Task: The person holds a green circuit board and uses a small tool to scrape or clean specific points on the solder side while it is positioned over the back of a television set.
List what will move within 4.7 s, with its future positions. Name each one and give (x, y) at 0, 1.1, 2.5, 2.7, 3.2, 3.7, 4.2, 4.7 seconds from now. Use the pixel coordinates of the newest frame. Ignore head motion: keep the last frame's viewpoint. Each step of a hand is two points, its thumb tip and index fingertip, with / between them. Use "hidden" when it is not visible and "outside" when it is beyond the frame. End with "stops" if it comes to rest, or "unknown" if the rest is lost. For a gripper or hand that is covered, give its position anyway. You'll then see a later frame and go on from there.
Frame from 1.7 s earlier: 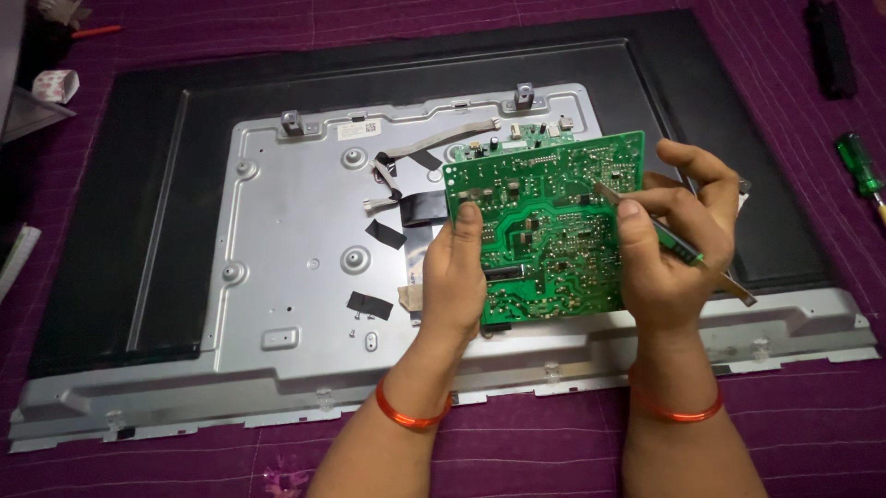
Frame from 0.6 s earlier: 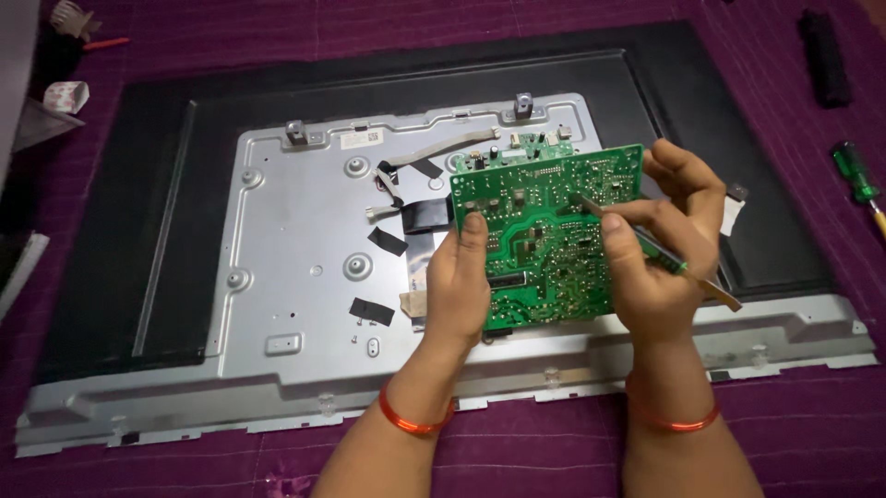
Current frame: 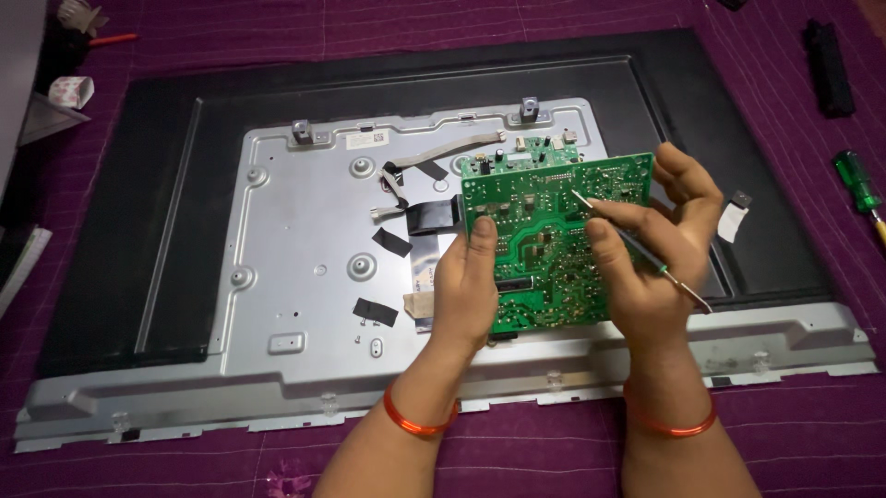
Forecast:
green circuit board: (559, 245) (560, 244) (556, 241) (557, 241) (556, 240) (555, 239) (549, 236) (543, 233)
metal scraping tool with green and black grip: (642, 252) (632, 251) (611, 258) (610, 259) (596, 265) (587, 270) (578, 273) (573, 281)
left hand: (482, 223)/(510, 234) (484, 222)/(514, 229) (481, 218)/(515, 228) (482, 218)/(515, 226) (481, 218)/(513, 220) (481, 219)/(512, 228) (464, 220)/(506, 223) (447, 216)/(497, 210)
right hand: (590, 222)/(594, 214) (577, 224)/(584, 215) (558, 237)/(565, 228) (556, 239)/(562, 224) (542, 245)/(548, 230) (533, 253)/(541, 231) (524, 259)/(531, 238) (520, 270)/(523, 248)

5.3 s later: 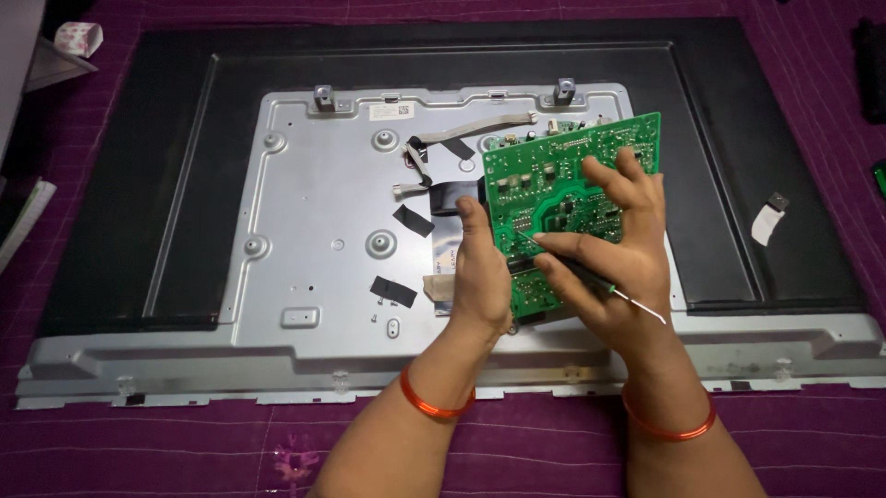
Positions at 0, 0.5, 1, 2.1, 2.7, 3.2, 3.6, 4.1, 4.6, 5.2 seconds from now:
green circuit board: (574, 221) (579, 224) (583, 225) (577, 221) (574, 220) (562, 216) (557, 213) (546, 208) stops
metal scraping tool with green and black grip: (591, 277) (586, 283) (583, 284) (609, 267) (635, 250) (654, 245) (687, 235) (695, 236) (705, 237) (718, 232)
left hand: (457, 202)/(519, 182) (465, 203)/(533, 195) (470, 205)/(537, 199) (462, 199)/(529, 188) (462, 198)/(524, 184) (453, 199)/(507, 175) (445, 200)/(495, 173) (436, 200)/(479, 173) (429, 200)/(466, 175) (432, 201)/(471, 173)
right hand: (536, 262)/(542, 237) (530, 274)/(535, 242) (526, 268)/(533, 240) (552, 245)/(564, 220) (580, 227)/(596, 203) (598, 218)/(615, 194) (627, 210)/(646, 196) (634, 214)/(647, 196) (645, 215)/(657, 197) (668, 204)/(675, 189)

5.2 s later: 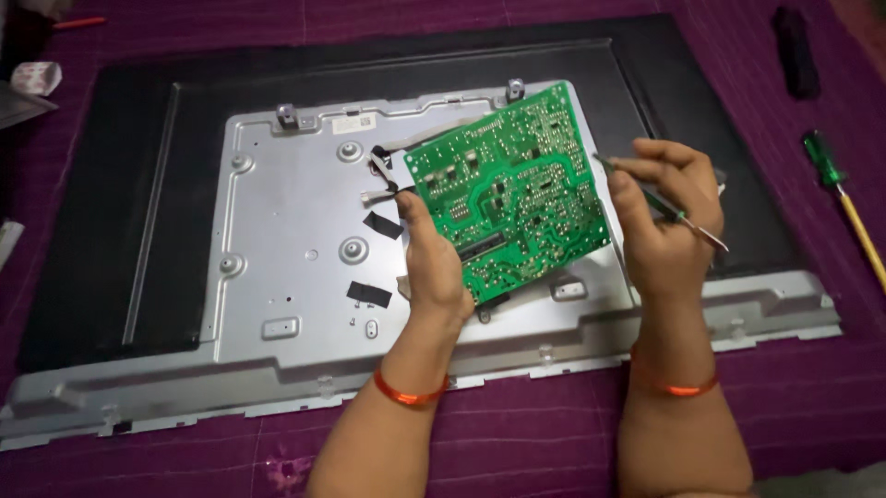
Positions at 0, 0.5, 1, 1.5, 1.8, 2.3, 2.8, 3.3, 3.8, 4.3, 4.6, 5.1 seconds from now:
green circuit board: (508, 196) (506, 193) (520, 187) (529, 196) (529, 196) (522, 191) (523, 193) (526, 195) (524, 198) (512, 196) (506, 194) (498, 188)
metal scraping tool with green and black grip: (660, 202) (630, 227) (539, 255) (520, 262) (522, 265) (528, 261) (549, 246) (555, 233) (573, 218) (593, 217) (616, 206) (632, 212)
left hand: (398, 197)/(436, 170) (405, 184)/(452, 172) (416, 186)/(475, 175) (424, 192)/(487, 175) (416, 194)/(488, 176) (409, 193)/(480, 171) (413, 193)/(472, 171) (418, 195)/(483, 175) (420, 197)/(481, 179) (410, 196)/(470, 171) (400, 195)/(452, 168) (391, 194)/(445, 163)
right hand: (614, 181)/(620, 167) (605, 211)/(586, 188) (515, 252)/(508, 229) (490, 261)/(493, 233) (492, 258)/(494, 234) (500, 255)/(500, 235) (519, 233)/(523, 215) (526, 220)/(532, 201) (545, 203)/(553, 186) (565, 200)/(575, 186) (588, 188)/(601, 179) (608, 188)/(615, 183)

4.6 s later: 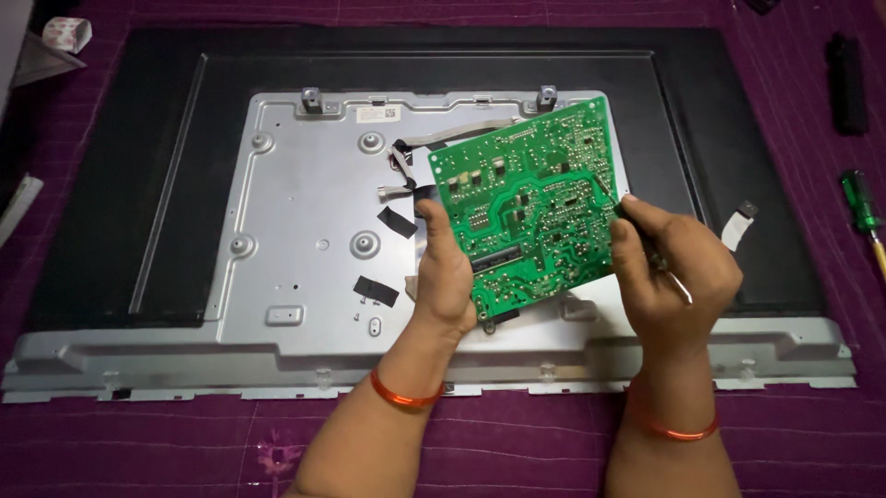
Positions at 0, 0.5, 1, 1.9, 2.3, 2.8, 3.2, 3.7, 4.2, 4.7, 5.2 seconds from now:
green circuit board: (527, 210) (520, 204) (522, 203) (536, 206) (539, 208) stops
metal scraping tool with green and black grip: (644, 239) (660, 247) (659, 241) (661, 269) (660, 269) (672, 272) (667, 272) (669, 275) (670, 271) (663, 268) (663, 272)
left hand: (419, 202)/(475, 177) (410, 200)/(468, 171) (411, 201)/(468, 175) (414, 210)/(468, 177) (418, 216)/(470, 181) (416, 217)/(470, 184) (422, 222)/(475, 191) stops
right hand: (616, 216)/(630, 208) (637, 219)/(644, 214) (644, 228)/(648, 215) (650, 241)/(640, 229) (650, 243)/(639, 230) (666, 249)/(652, 233) (657, 245)/(645, 233) (658, 245)/(646, 233) (661, 242)/(649, 231) (651, 240)/(639, 228) (646, 242)/(636, 236)

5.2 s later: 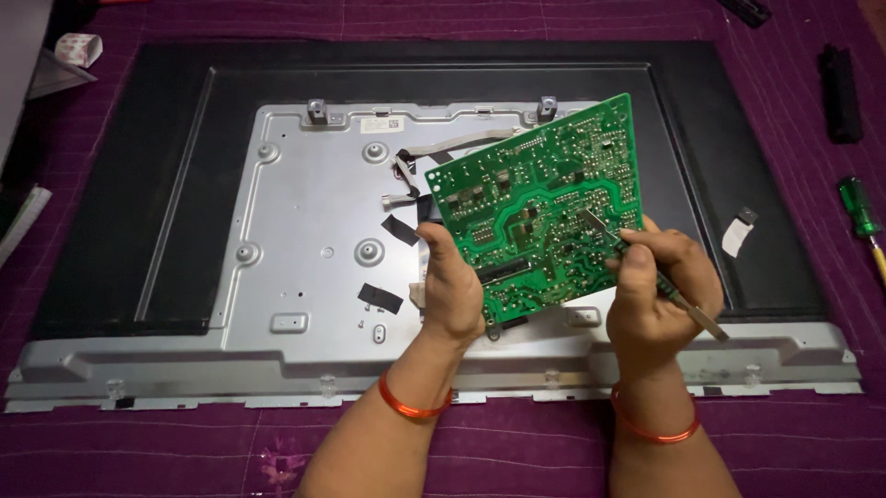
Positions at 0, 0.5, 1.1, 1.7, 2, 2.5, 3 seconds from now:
green circuit board: (540, 212) (535, 213) (535, 217) (535, 215) (534, 214) (536, 217) (516, 205)
metal scraping tool with green and black grip: (653, 275) (662, 271) (647, 266) (655, 270) (648, 264) (654, 267) (673, 240)
left hand: (424, 229)/(474, 196) (422, 223)/(462, 189) (423, 216)/(477, 192) (424, 214)/(477, 187) (424, 214)/(478, 187) (425, 216)/(478, 188) (404, 204)/(456, 179)
right hand: (637, 246)/(627, 241) (652, 243)/(640, 232) (633, 236)/(621, 238) (638, 237)/(627, 232) (637, 234)/(624, 235) (639, 236)/(631, 236) (672, 229)/(660, 196)

